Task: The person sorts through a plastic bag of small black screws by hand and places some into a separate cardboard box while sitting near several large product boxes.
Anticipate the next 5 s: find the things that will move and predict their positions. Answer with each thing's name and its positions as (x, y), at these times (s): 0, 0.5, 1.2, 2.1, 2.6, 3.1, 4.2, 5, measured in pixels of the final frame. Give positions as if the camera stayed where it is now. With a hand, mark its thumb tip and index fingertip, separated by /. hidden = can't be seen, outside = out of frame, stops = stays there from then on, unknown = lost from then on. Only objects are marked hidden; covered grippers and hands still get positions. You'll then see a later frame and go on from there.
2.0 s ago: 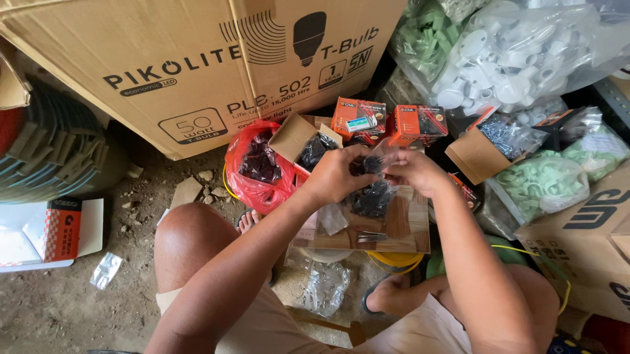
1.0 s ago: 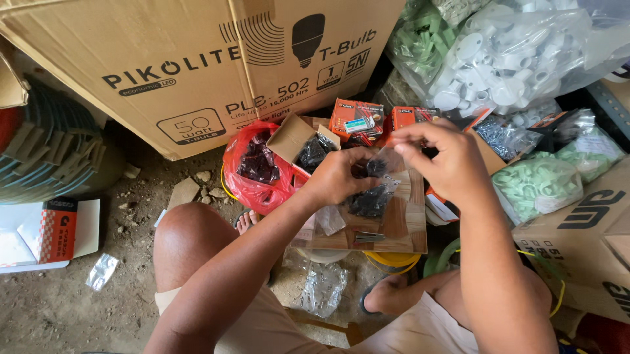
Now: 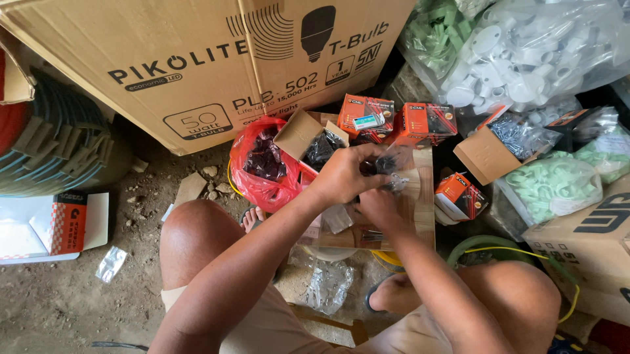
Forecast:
right hand: (355, 204)/(363, 195) (357, 191)/(364, 190) (400, 148)/(398, 149) (418, 151)/(416, 152) (395, 162)/(391, 157) (352, 203)/(360, 197) (363, 199)/(368, 201) (367, 183)/(373, 182)

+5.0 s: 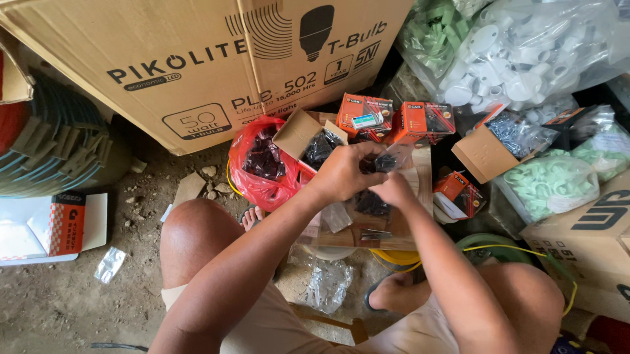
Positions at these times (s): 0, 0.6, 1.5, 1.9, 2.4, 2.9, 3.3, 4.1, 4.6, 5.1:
right hand: (365, 181)/(371, 180) (413, 152)/(413, 143) (362, 186)/(370, 187) (356, 203)/(361, 197) (358, 195)/(364, 191) (360, 196)/(364, 195) (360, 200)/(362, 194) (421, 150)/(418, 147) (429, 127)/(424, 126) (360, 197)/(365, 194)

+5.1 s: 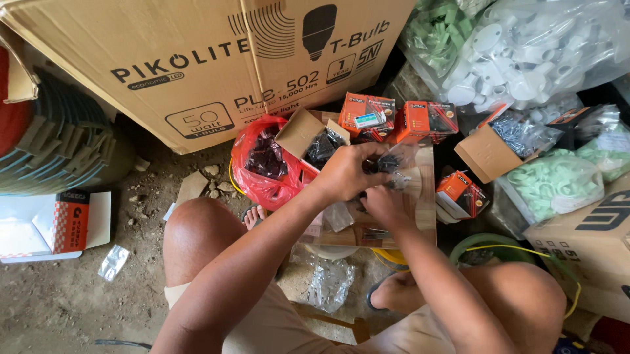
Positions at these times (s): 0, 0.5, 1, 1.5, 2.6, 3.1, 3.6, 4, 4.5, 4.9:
right hand: (363, 196)/(367, 194) (359, 199)/(368, 199) (359, 201)/(365, 200) (397, 145)/(394, 140) (395, 160)/(392, 156) (369, 185)/(382, 185) (360, 183)/(368, 182) (352, 190)/(364, 188) (353, 198)/(361, 194) (367, 184)/(372, 187)

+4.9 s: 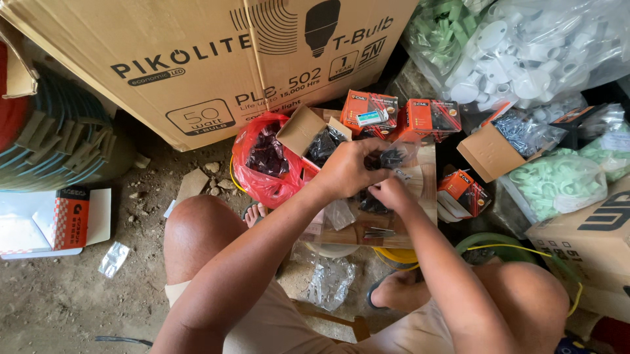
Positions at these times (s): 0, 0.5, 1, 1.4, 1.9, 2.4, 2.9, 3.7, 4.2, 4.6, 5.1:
small clear bag of black screws: (395, 156) (395, 156) (393, 156) (396, 156) (398, 165) (407, 168) (407, 173) (412, 171) (412, 169) (413, 173) (421, 172)
left hand: (391, 174)/(395, 151) (392, 176)/(392, 152) (390, 175)/(391, 152) (396, 176)/(393, 153) (398, 185)/(400, 160) (405, 186)/(412, 179) (410, 187)/(418, 178) (419, 165)/(423, 157) (420, 155)/(423, 152) (416, 155)/(420, 163) (422, 172)/(421, 158)
right hand: (367, 181)/(373, 185) (364, 198)/(368, 194) (367, 196)/(371, 194) (424, 130)/(425, 120) (419, 157)/(418, 149) (427, 173)/(429, 173) (425, 176)/(413, 170) (429, 162)/(432, 158) (429, 154)/(431, 147) (411, 169)/(412, 153) (425, 159)/(425, 144)

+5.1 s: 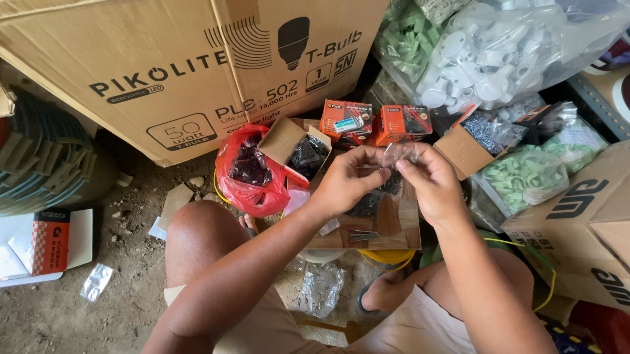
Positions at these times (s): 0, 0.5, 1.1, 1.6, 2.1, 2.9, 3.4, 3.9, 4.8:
small clear bag of black screws: (392, 172) (386, 173) (387, 180) (386, 187) (386, 181) (386, 187) (383, 189) (378, 187) (372, 184)
left hand: (392, 172)/(391, 159) (389, 165)/(389, 155) (379, 162)/(382, 156) (386, 167)/(384, 161) (377, 166)/(380, 158) (377, 170)/(387, 163) (382, 172)/(386, 166) (378, 172)/(386, 163) (369, 170)/(371, 167)
right hand: (394, 161)/(394, 147) (401, 162)/(400, 156) (403, 162)/(401, 156) (407, 169)/(397, 166) (404, 165)/(399, 149) (404, 172)/(401, 167) (412, 173)/(395, 172) (398, 181)/(392, 178) (396, 182)/(387, 164)

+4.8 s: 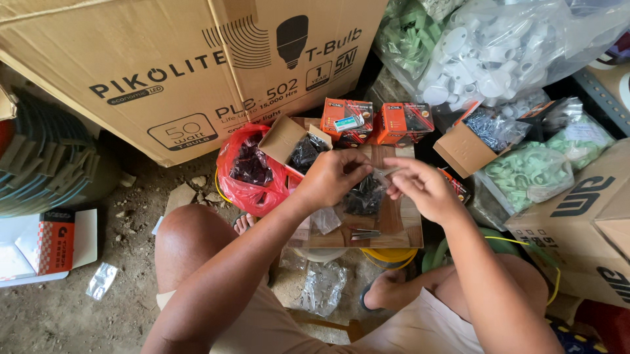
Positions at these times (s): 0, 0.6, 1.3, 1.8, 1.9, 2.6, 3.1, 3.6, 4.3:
small clear bag of black screws: (372, 183) (362, 185) (359, 184) (364, 189) (363, 189) (363, 189) (365, 192) (367, 186) (365, 185)
small pink metal stapler: (365, 234) (378, 210) (393, 182) (386, 194) (385, 194) (382, 184) (394, 177) (390, 170) (391, 170)
right hand: (396, 180)/(387, 163) (358, 243)/(356, 220) (389, 189)/(384, 173) (375, 199)/(374, 183) (375, 198)/(375, 182) (374, 189)/(378, 179) (382, 187)/(390, 191) (380, 180)/(388, 184) (380, 179)/(385, 181)

